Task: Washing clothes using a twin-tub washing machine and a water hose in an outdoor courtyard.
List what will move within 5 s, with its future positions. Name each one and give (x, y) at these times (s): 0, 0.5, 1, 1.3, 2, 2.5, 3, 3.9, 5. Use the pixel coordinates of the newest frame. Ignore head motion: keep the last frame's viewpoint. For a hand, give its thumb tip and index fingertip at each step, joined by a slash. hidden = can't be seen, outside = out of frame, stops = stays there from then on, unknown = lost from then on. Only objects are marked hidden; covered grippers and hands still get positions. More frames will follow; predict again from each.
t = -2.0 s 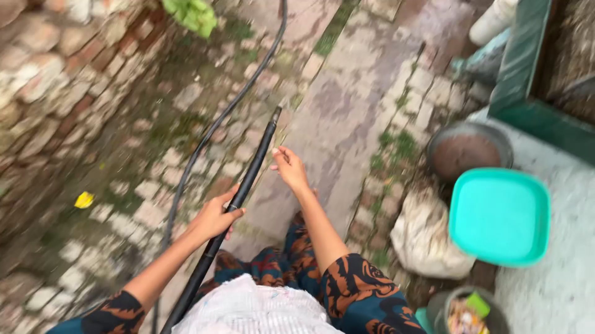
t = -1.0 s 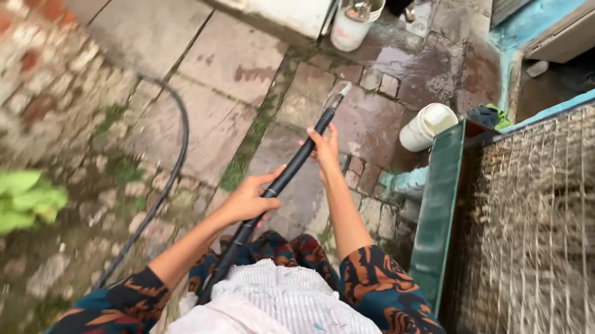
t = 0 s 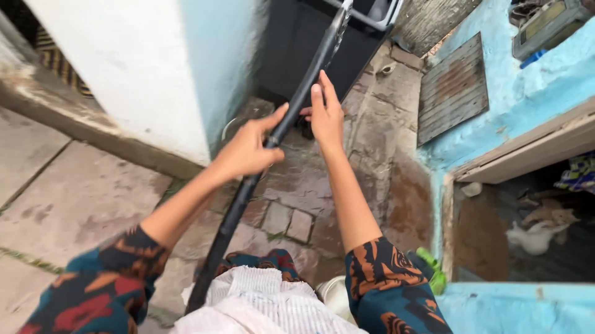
black water hose: (284, 127) (384, 31) (389, 7) (363, 6) (351, 27) outside outside outside outside
left hand: (277, 154)/(284, 104) (372, 22)/(371, 6) outside outside/(339, 1) (335, 17)/(326, 10) (362, 4)/outside outside outside outside
right hand: (315, 87)/(321, 71) (373, 50)/(360, 57) outside outside outside outside outside outside outside

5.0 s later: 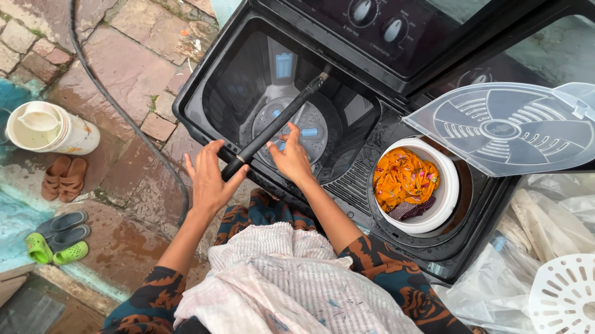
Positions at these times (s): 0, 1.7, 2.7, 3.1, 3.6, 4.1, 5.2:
black water hose: (256, 146) (284, 122) stops
dark glass spin tub lid: (537, 56) outside (432, 198) (439, 194) stops
right hand: (269, 146)/(292, 124) outside (452, 131)/(462, 117) (465, 93)/(474, 81) (475, 86)/(459, 82) (475, 89)/(465, 77) (495, 128)/(474, 115)

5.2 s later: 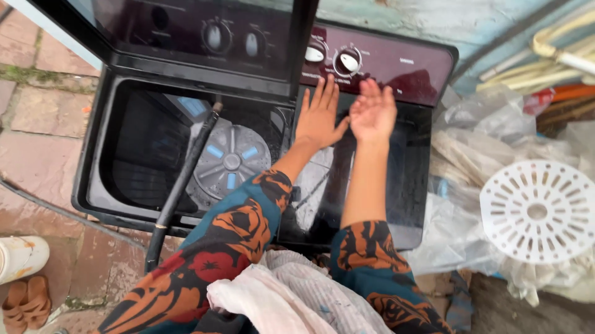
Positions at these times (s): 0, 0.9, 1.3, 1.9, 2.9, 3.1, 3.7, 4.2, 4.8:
black water hose: (187, 169) (187, 169) (187, 169) (187, 169) (187, 169) (187, 169) (187, 169) (167, 188) (176, 159)
left hand: (345, 122)/(334, 86) (330, 153)/(334, 125) (323, 162)/(329, 140) (306, 174)/(304, 148) (298, 148)/(284, 133) (297, 154)/(292, 134) (195, 202)/(160, 199) (190, 194)/(167, 181) (161, 207)/(150, 169)
right hand: (388, 89)/(365, 85) (361, 150)/(329, 130) (327, 169)/(321, 142) (303, 187)/(310, 148) (336, 154)/(338, 118) (301, 158)/(306, 134) (285, 187)/(286, 178) (220, 141)/(222, 128) (176, 112)/(187, 94)

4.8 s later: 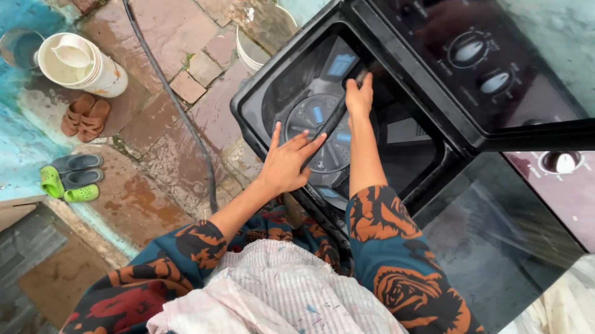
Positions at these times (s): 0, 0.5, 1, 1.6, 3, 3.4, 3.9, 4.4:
black water hose: (328, 128) (313, 112) (307, 106) (293, 116) (350, 187) (362, 178) (353, 170) (322, 145)
left hand: (302, 168)/(324, 134) (306, 161)/(308, 123) (303, 153)/(305, 119) (303, 154)/(296, 129) (323, 204)/(338, 183) (322, 204)/(342, 180) (317, 201)/(334, 176) (300, 185)/(303, 158)
right hand: (350, 81)/(368, 72) (316, 76)/(330, 50) (308, 81)/(312, 58) (284, 117)/(282, 114) (358, 171)/(362, 168) (399, 150)/(415, 139) (397, 135)/(417, 125) (360, 90)/(365, 89)

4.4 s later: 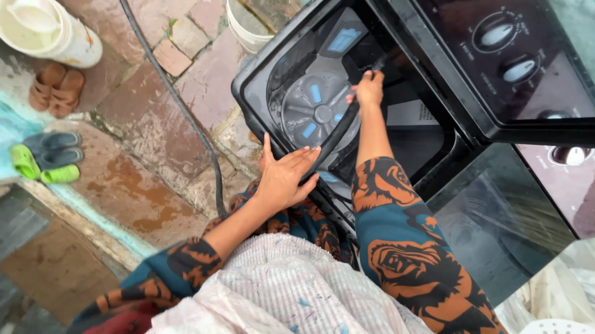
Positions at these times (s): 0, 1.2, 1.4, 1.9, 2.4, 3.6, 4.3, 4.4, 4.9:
black water hose: (337, 136) (325, 155) (330, 154) (335, 151) (326, 150) (325, 145) (309, 151) (310, 149) (311, 142)
left hand: (312, 178)/(317, 150) (375, 140)/(383, 99) (372, 139)/(384, 102) (375, 133)/(384, 94) (364, 133)/(375, 97) (323, 170)/(329, 134) (306, 174)/(309, 138) (308, 172)/(311, 137) (308, 167)/(314, 131)
right hand: (370, 71)/(374, 70) outside (537, 67)/(551, 37) (490, 53)/(516, 34) (589, 31)/outside (344, 105)/(344, 96) (326, 109)/(327, 97) (329, 109)/(330, 97) (329, 104)/(329, 96)

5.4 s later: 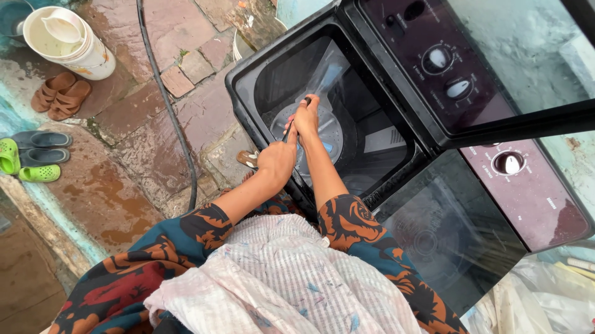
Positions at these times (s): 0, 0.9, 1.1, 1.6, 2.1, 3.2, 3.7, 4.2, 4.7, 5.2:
black water hose: (288, 132) (302, 177) (307, 195) (295, 179) (296, 181) (288, 183) (278, 176) (304, 164) (324, 175) (287, 186)
left hand: (285, 152)/(290, 120) (291, 186)/(278, 186) (302, 192)/(283, 192) (286, 184)/(268, 184) (284, 186)/(266, 187) (278, 196)/(258, 196) (269, 190)/(247, 186) (279, 186)/(261, 181) (295, 194)/(278, 185) (257, 183)/(235, 175)
right hand: (304, 100)/(305, 95) (340, 140)/(336, 142) (335, 162)/(329, 166) (324, 144)/(326, 146) (328, 152)/(335, 153) (305, 139)/(302, 140) (302, 135)/(299, 135) (372, 134)/(377, 128) (402, 155)/(400, 151) (340, 173)/(337, 175)

